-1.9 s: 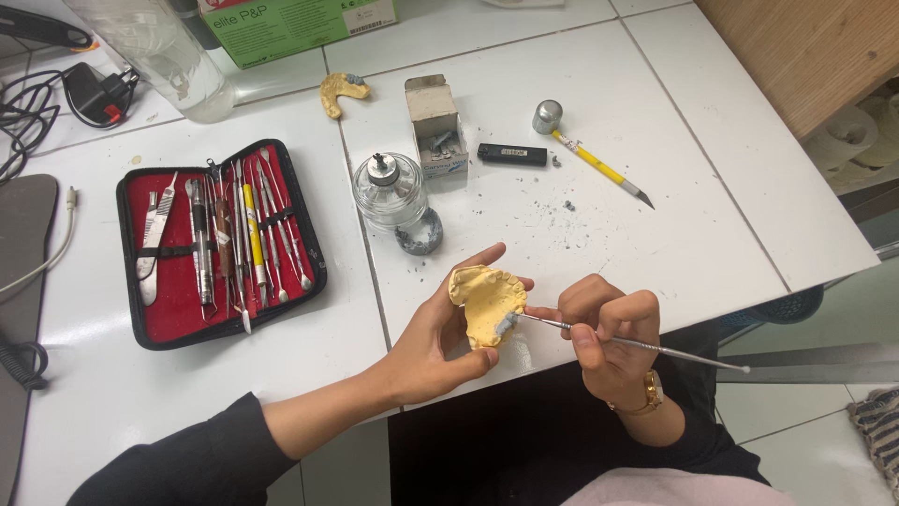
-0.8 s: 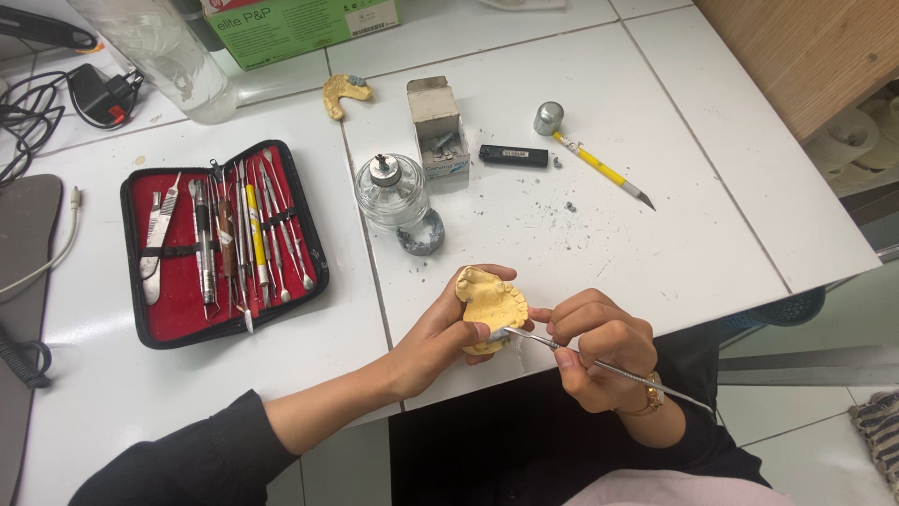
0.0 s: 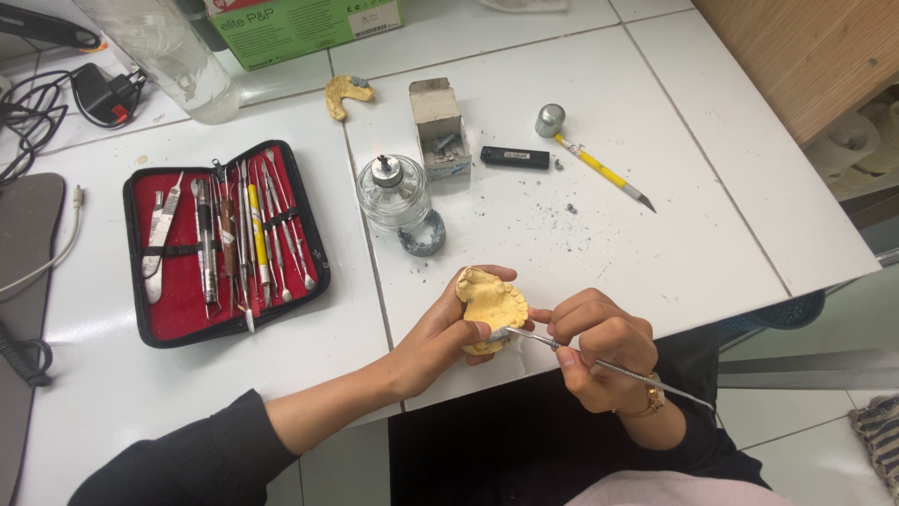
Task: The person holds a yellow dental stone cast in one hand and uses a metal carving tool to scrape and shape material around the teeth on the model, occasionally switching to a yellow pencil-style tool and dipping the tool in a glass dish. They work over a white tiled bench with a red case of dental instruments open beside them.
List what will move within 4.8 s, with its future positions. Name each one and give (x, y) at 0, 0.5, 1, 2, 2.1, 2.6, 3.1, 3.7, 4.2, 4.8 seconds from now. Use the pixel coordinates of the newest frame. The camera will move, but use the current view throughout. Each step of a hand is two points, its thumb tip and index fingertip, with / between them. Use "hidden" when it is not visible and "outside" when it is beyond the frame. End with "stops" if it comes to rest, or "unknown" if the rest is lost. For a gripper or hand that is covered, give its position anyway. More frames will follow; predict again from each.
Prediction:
yellow upper-jaw dental cast: (492, 308) (491, 306) (485, 310) (480, 314) (479, 315) (479, 313) (475, 316) (479, 304) (474, 310) (473, 315)
thin metal carving tool: (611, 367) (623, 338) (624, 288) (536, 260) stops
yellow-handled scalpel: (604, 171) (604, 171) (604, 171) (604, 171) (604, 171) (620, 177) (691, 245) (684, 311) (563, 392) (555, 393)
left hand: (483, 332)/(509, 278) (485, 327)/(507, 272) (482, 325)/(497, 274) (479, 335)/(499, 277) (480, 334)/(499, 278) (477, 334)/(499, 279) (472, 337)/(494, 282) (479, 351)/(491, 268) (496, 354)/(488, 284) (485, 326)/(484, 284)
right hand: (566, 346)/(580, 350) (586, 313)/(607, 312) (601, 277)/(604, 264) (573, 275)/(572, 228) (603, 245)/(601, 206) (649, 201)/(655, 192) (642, 275)/(654, 265) (634, 276)/(655, 274) (524, 350)/(554, 350) (508, 351)/(538, 348)

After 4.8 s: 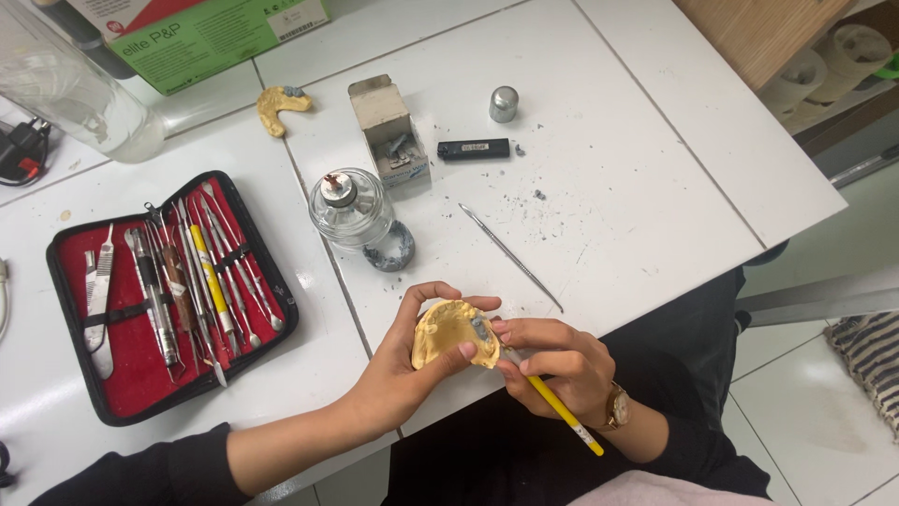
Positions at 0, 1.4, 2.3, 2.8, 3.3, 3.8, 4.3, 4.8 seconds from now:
left hand: (469, 344)/(461, 298) (457, 391)/(474, 300) stops

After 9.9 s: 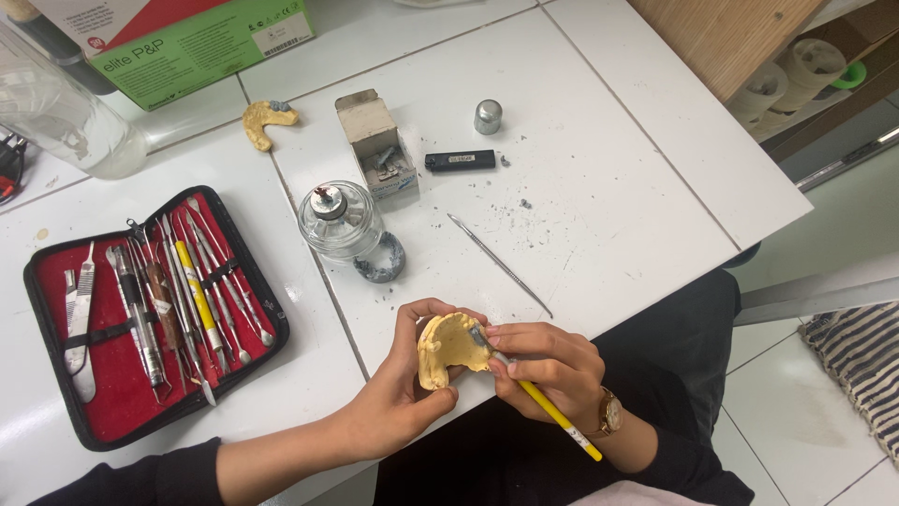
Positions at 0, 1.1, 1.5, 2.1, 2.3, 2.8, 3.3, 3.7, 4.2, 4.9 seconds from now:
yellow upper-jaw dental cast: (452, 347) (453, 349) (457, 344) (453, 346) (464, 351) (461, 361) (449, 361) (447, 364) (442, 369) (434, 347)
yellow-handled scalpel: (544, 402) (542, 401) (562, 387) (609, 373) (621, 415) hidden hidden hidden hidden (591, 325)
left hand: (450, 393)/(454, 313) (447, 396)/(456, 314) (454, 389)/(455, 309) (441, 388)/(455, 309) (449, 386)/(467, 315) (453, 390)/(461, 322) (430, 396)/(456, 317) (424, 409)/(454, 321) (422, 413)/(454, 324) (420, 390)/(438, 306)
right hand: (489, 366)/(510, 367) (486, 366)/(511, 367) (511, 349)/(533, 346) (553, 319)/(521, 293) (535, 354)/(506, 328) outside outside outside outside (569, 314)/(545, 317)

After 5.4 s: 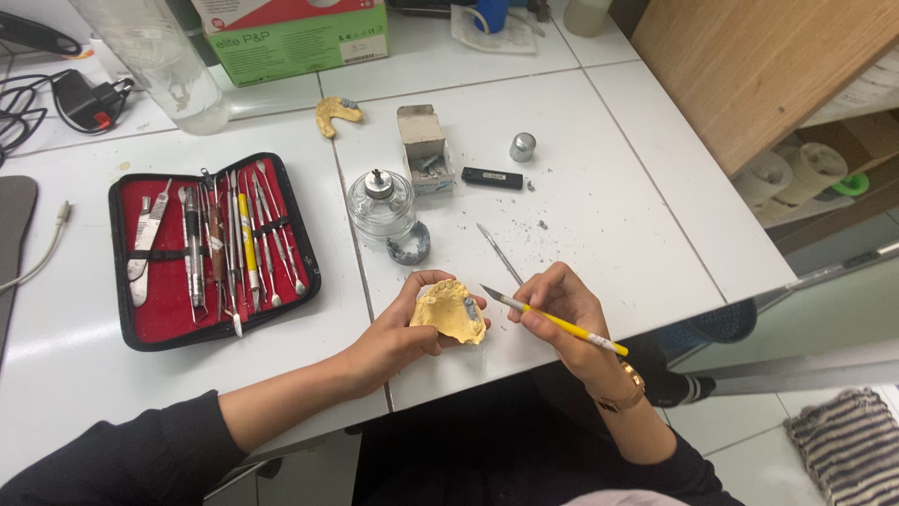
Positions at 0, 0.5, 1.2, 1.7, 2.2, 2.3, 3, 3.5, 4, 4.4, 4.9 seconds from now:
yellow-handled scalpel: (555, 320) (561, 295) (559, 349) (560, 333) (564, 327) (565, 331) (562, 371) (569, 366) (547, 373) (563, 360) (536, 378)
left hand: (434, 342)/(455, 279) (443, 333)/(459, 283) (461, 313)/(463, 292) (454, 309)/(454, 281) (459, 309)/(467, 275) (459, 312)/(468, 281) (465, 321)/(456, 290) (463, 320)/(450, 292) (456, 342)/(441, 288) (464, 331)/(439, 296) (465, 323)/(463, 301)
right hand: (525, 316)/(537, 304) (525, 299)/(526, 286) (514, 328)/(530, 313) (519, 324)/(530, 307) (523, 326)/(531, 311) (517, 326)/(526, 313) (502, 352)/(518, 340) (507, 348)/(531, 329) (499, 345)/(518, 332) (531, 371)/(531, 330) (497, 357)/(512, 353)

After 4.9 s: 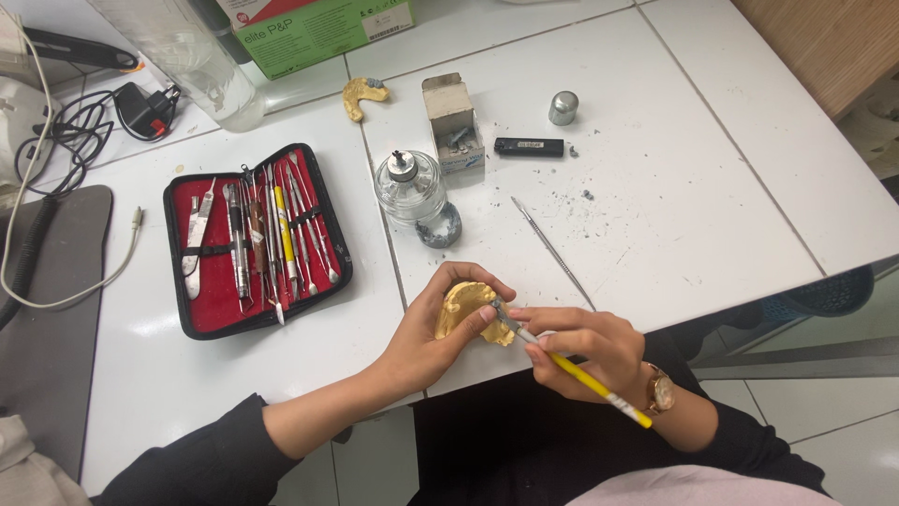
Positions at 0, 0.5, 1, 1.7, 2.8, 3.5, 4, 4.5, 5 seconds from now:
yellow upper-jaw dental cast: (475, 312) (474, 310) (481, 311) (491, 308) (501, 298) stops
yellow-handled scalpel: (575, 370) (573, 364) (581, 361) (625, 327) (572, 362) (570, 366) stops
left hand: (492, 311)/(492, 287) (483, 314)/(492, 291) (489, 307)/(497, 289) (494, 304)/(506, 286) (513, 296)/(524, 279) stops
right hand: (531, 346)/(546, 342) (526, 342)/(544, 335) (541, 331)/(562, 328) (584, 303)/(608, 295) (532, 328)/(560, 329) (533, 328)/(556, 336) (529, 329)/(557, 337) (527, 332)/(555, 339) (526, 330)/(550, 335)

